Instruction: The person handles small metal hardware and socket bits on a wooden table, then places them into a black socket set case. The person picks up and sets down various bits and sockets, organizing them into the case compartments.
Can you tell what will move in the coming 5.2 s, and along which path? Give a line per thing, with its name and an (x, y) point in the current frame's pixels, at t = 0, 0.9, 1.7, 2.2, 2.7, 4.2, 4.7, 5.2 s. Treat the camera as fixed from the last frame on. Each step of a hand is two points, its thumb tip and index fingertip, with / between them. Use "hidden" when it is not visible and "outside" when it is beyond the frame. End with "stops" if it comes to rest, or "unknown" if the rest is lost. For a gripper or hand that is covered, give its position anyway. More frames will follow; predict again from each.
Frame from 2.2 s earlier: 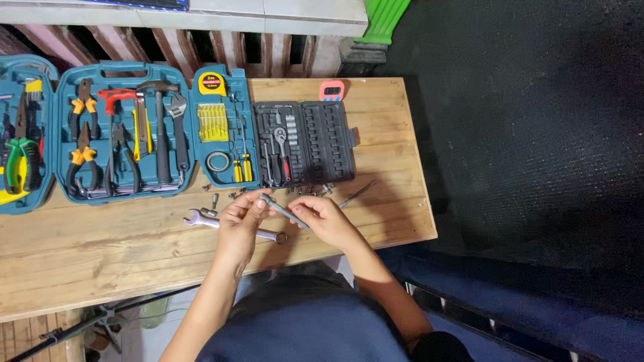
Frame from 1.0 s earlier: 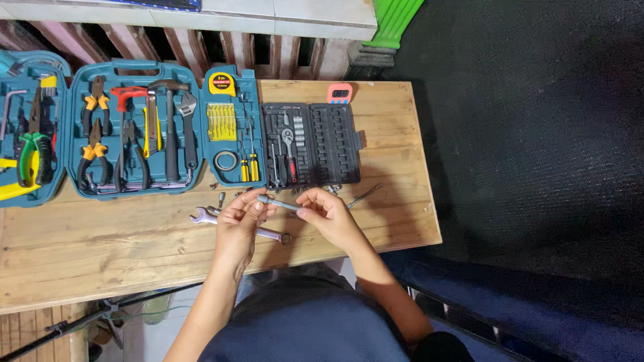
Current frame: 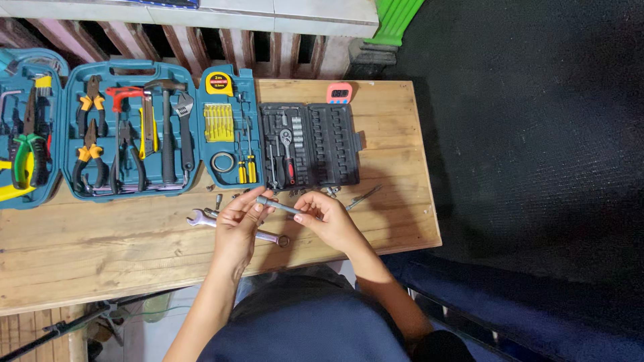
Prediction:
short steel socket extension bar: (279, 206) (289, 205) (297, 156) (267, 132) (262, 130) (271, 140) stops
long flexible socket extension bar: (363, 197) (363, 197) (363, 197) (363, 197) (363, 197) (355, 199) (364, 194) (355, 208)
left hand: (261, 204)/(263, 188) (264, 208)/(269, 212) (237, 203)/(237, 188) (232, 198)/(236, 189) (233, 195)/(236, 191) (260, 209)/(262, 202) (279, 233)/(278, 230) (272, 235)/(273, 229)
right hand: (295, 218)/(297, 210) (302, 206)/(296, 201) (304, 162)/(300, 156) (273, 146)/(280, 139) (271, 147)/(279, 137) (358, 199)/(358, 194) (362, 200)/(359, 192) (355, 208)/(354, 202)

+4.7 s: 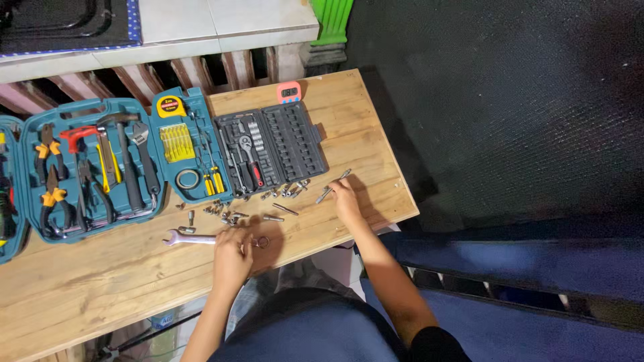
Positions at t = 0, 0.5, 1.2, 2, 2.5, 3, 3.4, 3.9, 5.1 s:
long flexible socket extension bar: (333, 186) (322, 199) (249, 197) (249, 213) (247, 210) (225, 199) (221, 205) (232, 205) (255, 217)
left hand: (250, 238)/(249, 235) (243, 241)/(244, 235) (253, 222)/(254, 218) (248, 226)/(259, 222) (244, 220)/(251, 216) (214, 202)/(223, 200) (212, 204)/(218, 200) (213, 209)/(215, 203) (250, 238)/(260, 234)
right hand: (335, 193)/(330, 186) (325, 200)/(322, 195) (253, 201)/(255, 197) (267, 187)/(262, 183) (260, 198)/(261, 190) (254, 209)/(249, 205) (271, 204)/(258, 201) (275, 204)/(270, 200) (257, 219)/(252, 212)

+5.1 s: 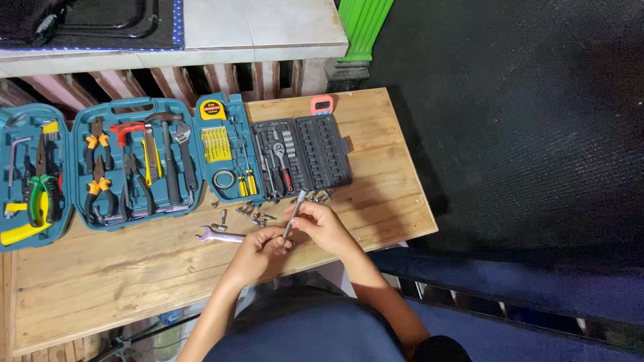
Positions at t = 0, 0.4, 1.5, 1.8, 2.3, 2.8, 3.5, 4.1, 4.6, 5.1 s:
short steel socket extension bar: (261, 152) (261, 152) (261, 152) (261, 152) (261, 152) (261, 152) (261, 152) (261, 152) (258, 136) (273, 132)
long flexible socket extension bar: (292, 219) (294, 214) (292, 221) (299, 215) (329, 202) (324, 188) (311, 175) (291, 156) (278, 156) (277, 163)
left hand: (283, 239)/(291, 236) (290, 239)/(290, 234) (289, 235)/(296, 229) (297, 236)/(298, 234) (290, 232)/(292, 227) (253, 225)/(253, 217) (247, 210)/(249, 199) stops
right hand: (293, 222)/(287, 214) (292, 218)/(290, 212) (297, 220)/(292, 216) (299, 216)/(299, 215) (329, 199)/(325, 199) (322, 191)/(322, 186) (309, 179)/(308, 172) (292, 163)/(290, 159) (267, 149)/(266, 139) (276, 152)/(281, 145)

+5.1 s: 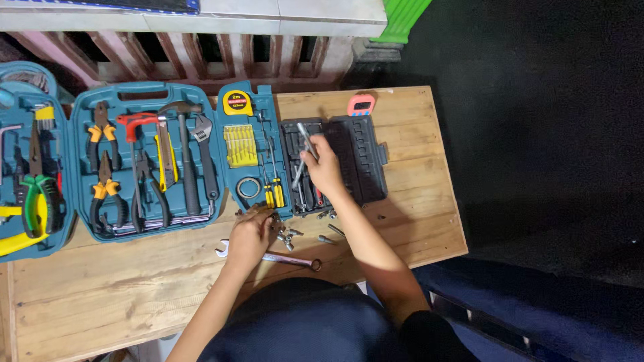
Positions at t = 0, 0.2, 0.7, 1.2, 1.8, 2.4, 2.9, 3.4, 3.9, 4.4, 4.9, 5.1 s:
short steel socket extension bar: (307, 140) (292, 203) (259, 194) (253, 198) (287, 216) (286, 198) (280, 202) (325, 161) (298, 141) stops
long flexible socket extension bar: (301, 167) (314, 168) (317, 234) (304, 243) (313, 246) stops
left hand: (269, 219)/(270, 211) (276, 216)/(275, 206) (253, 213)/(259, 209) (250, 212)/(260, 207) (278, 220)/(288, 221) (269, 202)/(272, 187) (271, 197)/(274, 192) (268, 207)/(270, 198) stops
right hand: (301, 154)/(306, 146) (304, 179)/(308, 173) (317, 231)/(314, 227) (304, 248)/(303, 244) (300, 216)/(287, 204) (300, 213)/(294, 209) (289, 222)/(289, 218) (322, 176)/(322, 173) (297, 153)/(300, 151) (294, 152)/(299, 149) (296, 148)/(299, 134) (297, 148)/(294, 129)

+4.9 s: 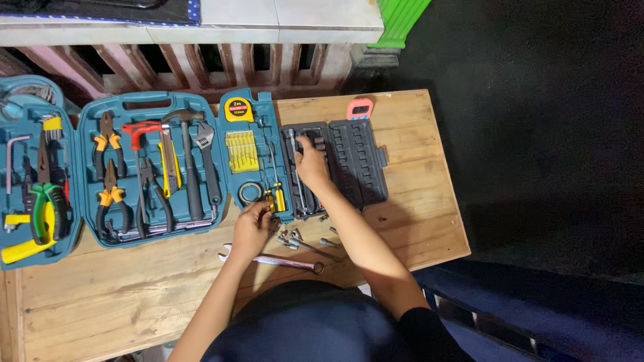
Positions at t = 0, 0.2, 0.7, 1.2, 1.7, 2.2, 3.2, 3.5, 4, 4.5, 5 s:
right hand: (296, 153)/(298, 140) (296, 154)/(293, 135) (296, 155)/(293, 137) (305, 158)/(301, 146) (319, 150)/(307, 131) (318, 147)/(310, 137) (325, 149)/(327, 143) (326, 147)/(328, 142) (326, 154)/(327, 150) stops

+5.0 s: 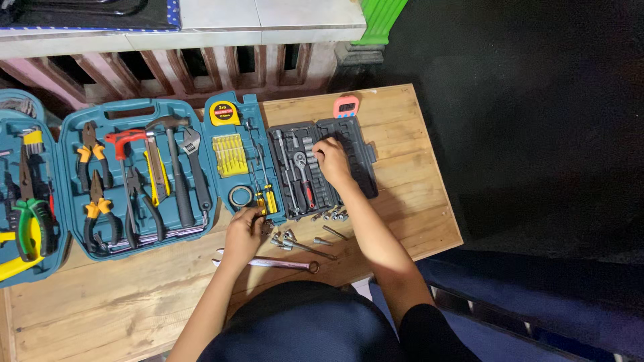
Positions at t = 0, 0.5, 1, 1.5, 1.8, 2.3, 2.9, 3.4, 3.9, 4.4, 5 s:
small chrome socket: (316, 152) (315, 159) (314, 164) (312, 165) (310, 140) (309, 148) (309, 141) stops
left hand: (261, 219)/(261, 209) (262, 219)/(261, 209) (261, 219)/(262, 208) (261, 219)/(261, 209) (261, 220)/(261, 210) (260, 220)/(261, 210) (261, 221)/(261, 211) (261, 221)/(260, 211) (258, 222)/(260, 211) (260, 235)/(264, 226) (256, 273)/(259, 260)
right hand: (317, 153)/(316, 150) (319, 160)/(316, 159) (318, 167)/(315, 163) (316, 164)/(315, 160) (313, 142)/(310, 136) (315, 150)/(311, 150) (316, 142)/(309, 139) (312, 142)/(309, 140) (329, 173)/(327, 168) (355, 226)/(353, 221) (326, 253)/(325, 249)

